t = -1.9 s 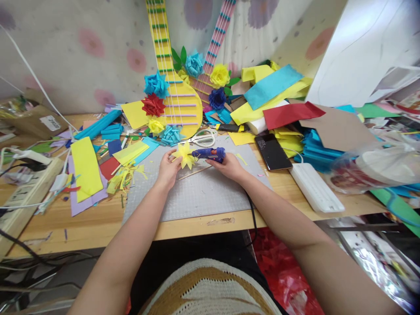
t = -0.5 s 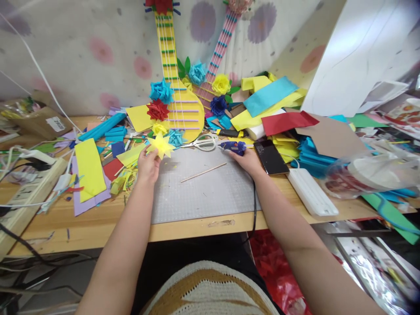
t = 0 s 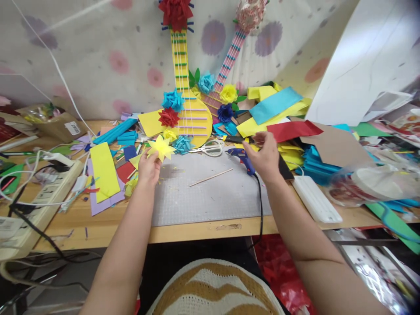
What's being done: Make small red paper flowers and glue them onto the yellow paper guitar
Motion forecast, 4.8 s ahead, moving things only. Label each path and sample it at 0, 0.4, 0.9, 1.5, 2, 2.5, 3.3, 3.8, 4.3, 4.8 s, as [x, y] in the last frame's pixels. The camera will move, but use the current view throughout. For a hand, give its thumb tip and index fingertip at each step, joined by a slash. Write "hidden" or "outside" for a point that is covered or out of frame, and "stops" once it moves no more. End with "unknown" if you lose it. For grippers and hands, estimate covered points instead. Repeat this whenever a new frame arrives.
yellow paper flower: [161, 148] [160, 143] [161, 146] [152, 127] [198, 167] [205, 175] [202, 178] stops
yellow paper guitar: [190, 112] [190, 112] [191, 114] [182, 138] [183, 150] [188, 149] stops
left hand: [158, 152]/[152, 146] [156, 147]/[152, 143] [158, 149]/[153, 143] [151, 135]/[135, 126] [192, 174]/[197, 158] [194, 179]/[210, 164] [193, 175]/[195, 169] [202, 179]/[201, 171] [202, 175]/[201, 174] [202, 176]/[201, 174]
right hand: [241, 144]/[250, 136] [201, 135]/[206, 131] [206, 131]/[208, 130] [204, 149]/[207, 155] [209, 159]/[211, 159] [208, 169]/[207, 161] [206, 171]/[206, 164] [210, 167]/[209, 163] [208, 176]/[205, 169] [208, 175]/[206, 172]

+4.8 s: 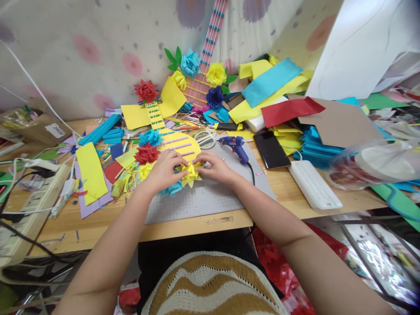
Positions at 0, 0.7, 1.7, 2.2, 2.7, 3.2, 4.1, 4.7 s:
yellow paper flower: [190, 173] [189, 173] [190, 172] [189, 173] [187, 157] [183, 152] [178, 141] [175, 140]
yellow paper guitar: [172, 143] [172, 143] [171, 145] [169, 144] [171, 118] [171, 114] [167, 104] [166, 103]
left hand: [189, 170]/[188, 168] [170, 154]/[172, 152] [126, 157]/[124, 152] [121, 159]/[119, 153] [127, 154]/[122, 152] [141, 158]/[136, 153] [140, 155]/[138, 153] [158, 157]/[154, 162]
right hand: [195, 169]/[193, 166] [196, 166]/[194, 165] [199, 153]/[195, 150] [198, 150]/[194, 152] [200, 136]/[198, 130] [197, 131]/[196, 124] [193, 124]/[193, 118] [196, 153]/[193, 146]

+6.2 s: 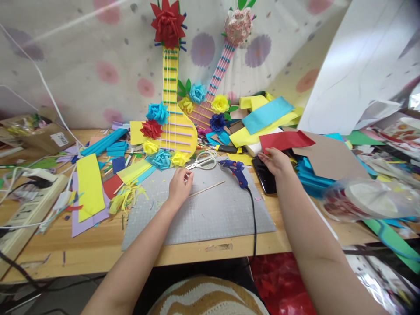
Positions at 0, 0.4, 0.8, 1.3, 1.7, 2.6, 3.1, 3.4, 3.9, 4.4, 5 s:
red paper sheet: [285, 140] [268, 137] [206, 176] [185, 194] [189, 192] [189, 195] [191, 193] [188, 188] [187, 180] [164, 171] [160, 172]
left hand: [191, 174]/[192, 176] [200, 176]/[200, 179] [177, 162]/[194, 168] [180, 184]/[165, 168] [191, 191]/[186, 181] [185, 191]/[184, 188] [186, 196]/[188, 191] [184, 191]/[186, 186] [189, 192]/[188, 187] [171, 180]/[166, 175] [164, 181]/[159, 173]
right hand: [265, 151]/[271, 148] [266, 138]/[265, 136] [212, 171]/[208, 174] [193, 196]/[202, 196] [194, 180]/[203, 174] [195, 186]/[195, 183] [196, 188]/[191, 184] [196, 192]/[189, 183] [197, 183]/[198, 184] [211, 166]/[205, 160] [206, 167]/[204, 162]

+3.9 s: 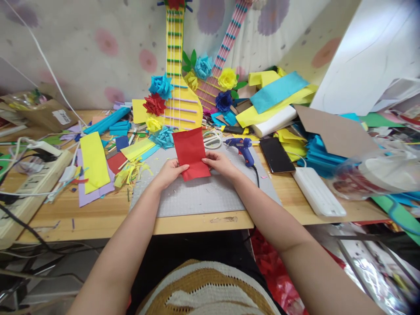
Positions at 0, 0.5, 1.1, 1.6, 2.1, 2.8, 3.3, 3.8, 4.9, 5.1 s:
red paper sheet: [191, 154] [167, 145] [164, 147] [163, 144] [176, 147] [180, 148] [181, 150] stops
white-handled scissors: [211, 139] [204, 141] [200, 147] [205, 161] [202, 166] [206, 166] [207, 167] [207, 166] [201, 162] [199, 162]
left hand: [192, 166]/[191, 164] [174, 156]/[169, 152] [167, 159]/[162, 151] [163, 157]/[160, 152] [175, 157]/[172, 149] [176, 154]/[175, 149] [176, 155]/[175, 150] [179, 165]/[176, 155] stops
right hand: [201, 160]/[201, 161] [215, 144]/[209, 140] [210, 145]/[208, 141] [200, 169]/[207, 160] [201, 175]/[211, 172] [206, 174]/[215, 173] [208, 176]/[215, 174] [208, 174]/[217, 173] [201, 172]/[208, 174] [200, 172]/[208, 173]

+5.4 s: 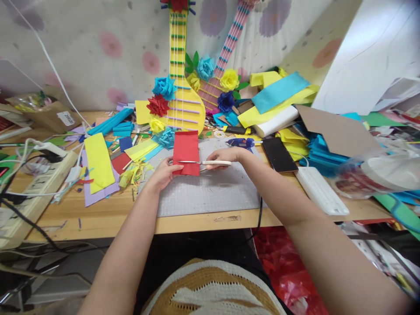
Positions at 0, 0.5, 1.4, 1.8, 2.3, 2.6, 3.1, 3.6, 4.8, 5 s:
white-handled scissors: [204, 163] [204, 162] [198, 163] [199, 163] [205, 156] [207, 149] [199, 143] [200, 142] [205, 143] [205, 143]
left hand: [185, 166]/[178, 158] [184, 166]/[177, 158] [186, 168]/[179, 159] [186, 168]/[179, 158] [173, 160]/[165, 152] [182, 162]/[175, 153] [181, 160]/[173, 155] [184, 158]/[174, 150] stops
right hand: [205, 172]/[213, 171] [205, 173]/[214, 171] [197, 170]/[206, 174] [198, 171]/[207, 171] [203, 166]/[211, 165] [197, 159]/[201, 156] [198, 156]/[200, 148] [198, 155]/[200, 148] [194, 156]/[197, 145] [195, 154]/[199, 144]

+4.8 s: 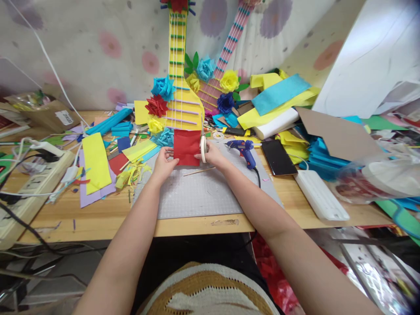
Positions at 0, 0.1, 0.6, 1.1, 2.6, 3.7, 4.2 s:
red paper sheet: [187, 148] [187, 148] [186, 145] [176, 144] [184, 147] [189, 146] [188, 146]
white-handled scissors: [203, 144] [204, 144] [204, 143] hidden [206, 161] stops
left hand: [180, 160]/[173, 151] [180, 159]/[171, 150] [186, 155]/[182, 150] [176, 152]/[172, 149] [182, 155]/[178, 152] [186, 157]/[183, 153] [186, 157]/[184, 154]

